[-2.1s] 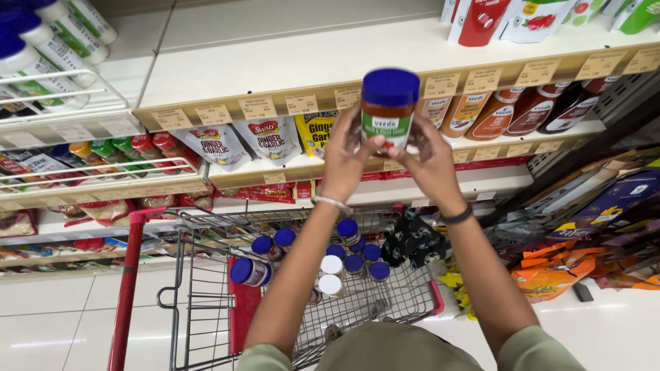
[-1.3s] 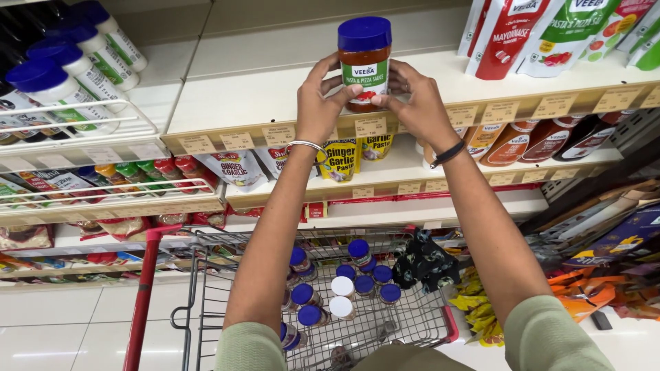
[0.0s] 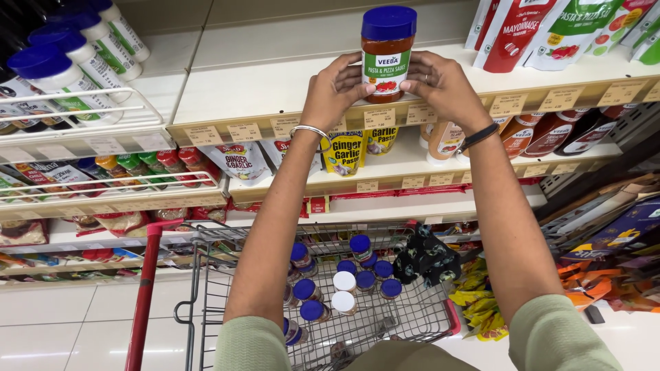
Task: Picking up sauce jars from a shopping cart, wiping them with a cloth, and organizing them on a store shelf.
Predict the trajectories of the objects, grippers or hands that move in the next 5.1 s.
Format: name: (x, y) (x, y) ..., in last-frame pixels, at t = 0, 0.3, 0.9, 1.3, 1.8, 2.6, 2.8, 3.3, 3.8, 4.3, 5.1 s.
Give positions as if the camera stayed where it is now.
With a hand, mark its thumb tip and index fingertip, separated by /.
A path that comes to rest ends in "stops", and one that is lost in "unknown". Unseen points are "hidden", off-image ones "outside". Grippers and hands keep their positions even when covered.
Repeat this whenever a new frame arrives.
green-label sauce jar with blue lid: (387, 56) (385, 55) (394, 54) (419, 51) (433, 48) (421, 21) (413, 7) outside outside hidden hidden
green-label sauce jar with blue lid: (361, 247) (361, 247) (361, 247) (361, 247) (361, 247) (361, 247) (361, 247) (361, 247) (361, 247) (361, 247) (375, 266)
left hand: (373, 88)/(363, 55) (373, 87)/(361, 54) (378, 88)/(369, 63) (401, 86)/(393, 62) (419, 89)/(406, 64) (405, 56)/(400, 36) (400, 40)/(393, 22) (396, 24)/(388, 8) (397, 21)/(391, 5) (395, 85)/(396, 77) (378, 284)/(365, 273)
right hand: (402, 86)/(399, 58) (402, 87)/(399, 61) (410, 83)/(408, 55) (433, 81)/(431, 53) (446, 80)/(446, 53) (433, 49)/(436, 28) (425, 33)/(427, 16) (416, 18)/(420, 3) (419, 14)/(421, 1) (421, 77)/(416, 67) (380, 271)/(382, 252)

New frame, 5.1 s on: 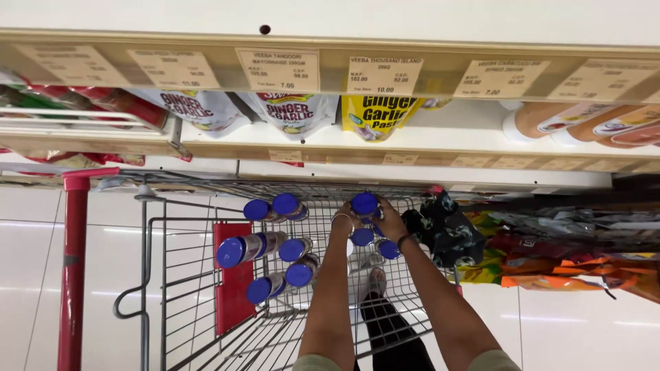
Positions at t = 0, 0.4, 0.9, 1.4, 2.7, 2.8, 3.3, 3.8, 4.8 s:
green-label sauce jar with blue lid: (364, 207) (370, 209) (361, 232) (365, 243) (369, 228) (351, 218) (358, 226) (376, 249) (370, 232)
dark floral cloth: (445, 231) (445, 231) (413, 219) (392, 224) (403, 231) (389, 245) (388, 231) (405, 242) (401, 252)
left hand: (364, 223)/(351, 207) (370, 209)/(357, 203) (358, 222)/(355, 206) (375, 255)/(355, 224) (345, 218)/(362, 212) (329, 210)/(345, 204) (347, 203)/(338, 194) (366, 220)/(376, 214) (381, 248)/(367, 214)
right hand: (369, 217)/(376, 194) (378, 209)/(380, 197) (431, 224)/(432, 208) (379, 229)/(388, 207) (391, 224)/(390, 214) (383, 240)/(380, 228) (373, 246)/(367, 234) (395, 218)/(393, 204) (389, 218)/(381, 206)

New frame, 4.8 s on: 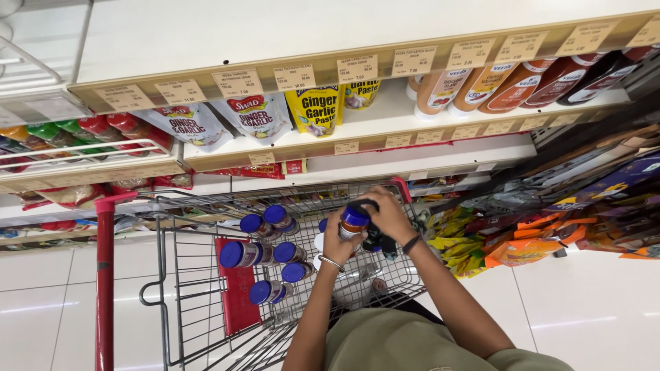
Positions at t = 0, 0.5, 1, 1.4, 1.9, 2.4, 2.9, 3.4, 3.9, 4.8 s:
green-label sauce jar with blue lid: (353, 222) (340, 216) (338, 224) (354, 233) (331, 216) (336, 221) (345, 219) (360, 214) (357, 207) outside
dark floral cloth: (377, 229) (365, 222) (356, 219) (356, 214) (360, 214) (373, 217) (388, 211) (391, 215) (396, 211) (396, 211)
left hand: (365, 235)/(348, 209) (336, 208)/(313, 193) (319, 208)/(341, 206) (341, 214)/(356, 214) (310, 208)/(329, 203) (320, 211)/(334, 210) (325, 207)/(336, 207) (345, 202)/(358, 201) (342, 199)/(347, 192) outside
right hand: (365, 206)/(357, 197) (360, 221)/(354, 209) (351, 229)/(340, 222) (355, 214)/(343, 203) (368, 230)/(355, 219) (360, 235)/(354, 226) (398, 204)/(396, 191) (401, 228)/(393, 213) (369, 219)/(368, 197) outside

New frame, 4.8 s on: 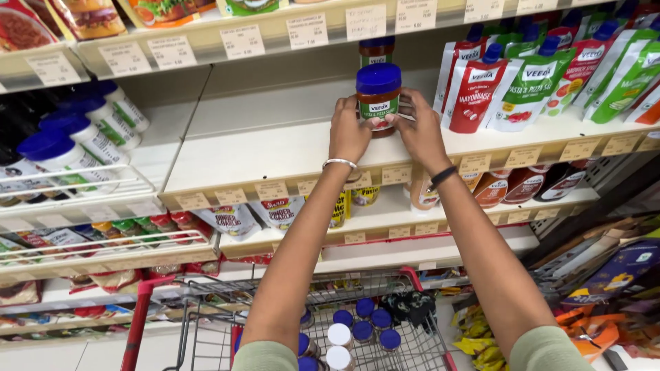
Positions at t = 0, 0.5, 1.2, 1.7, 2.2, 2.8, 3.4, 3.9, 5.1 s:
green-label sauce jar with blue lid: (378, 100) (379, 74) (381, 76) (376, 84) hidden hidden hidden hidden hidden
orange-label sauce jar with blue lid: (389, 340) (389, 340) (389, 340) (389, 340) (389, 340) (389, 358) (375, 321) (359, 309) (365, 311)
dark floral cloth: (409, 307) (409, 307) (409, 307) (409, 307) (409, 307) (409, 307) (409, 307) (401, 315) (381, 291)
left hand: (376, 118)/(361, 93) (376, 91)/(357, 70) (379, 98)/(361, 65) (376, 117)/(364, 99) (376, 331)/(377, 329) outside/(383, 349) (383, 336)/(375, 312) (348, 302)/(357, 304) (371, 311)/(366, 300)
right hand: (388, 116)/(398, 89) (382, 95)/(393, 73) (389, 93)/(382, 72) (394, 116)/(402, 91) (394, 326)/(391, 319) (394, 366)/(392, 347) (384, 317)/(380, 298) (415, 307)/(415, 301) (377, 294)/(375, 276)

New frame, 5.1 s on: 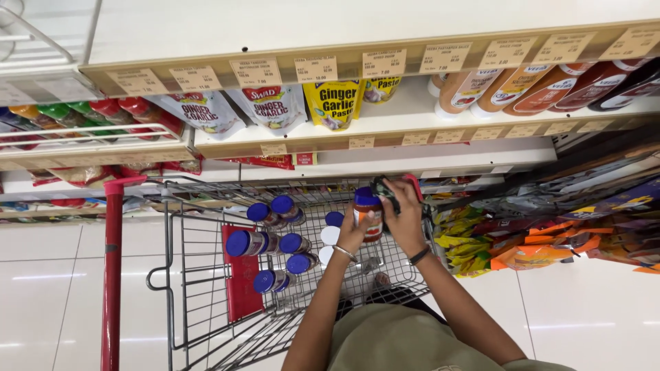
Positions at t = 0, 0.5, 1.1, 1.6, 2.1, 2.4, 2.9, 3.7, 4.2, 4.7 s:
orange-label sauce jar with blue lid: (367, 213) (366, 213) (369, 210) (363, 208) (365, 210) (359, 205) (360, 209) (357, 207) (359, 212) (353, 209)
dark floral cloth: (390, 196) (388, 192) (390, 207) (381, 219) (388, 209) (386, 231) (392, 227) (379, 219) (404, 227) (394, 223)
left hand: (373, 214)/(368, 201) (355, 201)/(361, 193) (359, 198)/(366, 195) (356, 201)/(357, 189) (348, 202)/(367, 197) (346, 196)/(363, 190) (347, 198)/(364, 193) (338, 195)/(362, 195) (342, 204)/(357, 201) (361, 212)/(339, 198)
right hand: (384, 198)/(384, 179) (375, 206)/(366, 193) (379, 198)/(377, 183) (378, 195)/(372, 178) (385, 198)/(376, 182) (384, 226)/(372, 215) (386, 211)/(380, 197) (377, 217)/(371, 201) (379, 228)/(377, 215) (405, 213)/(405, 201)

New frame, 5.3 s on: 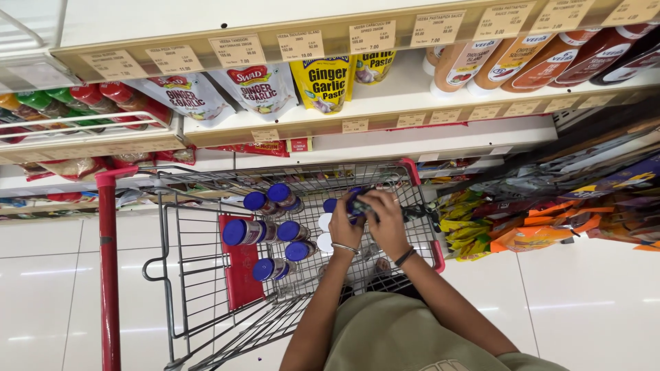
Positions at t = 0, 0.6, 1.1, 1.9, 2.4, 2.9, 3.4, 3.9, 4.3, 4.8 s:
orange-label sauce jar with blue lid: (356, 206) (360, 204) (347, 204) (391, 129) outside outside outside outside outside hidden
dark floral cloth: (367, 209) (382, 185) (388, 204) stops
left hand: (364, 214)/(351, 194) (373, 213)/(349, 192) (358, 208)/(333, 195) (386, 136)/(357, 103) outside outside outside outside outside (357, 174)/(358, 168)
right hand: (368, 211)/(360, 197) (388, 185)/(386, 168) (372, 199)/(372, 188) (421, 134)/(402, 113) outside outside outside outside outside (389, 166)/(384, 159)

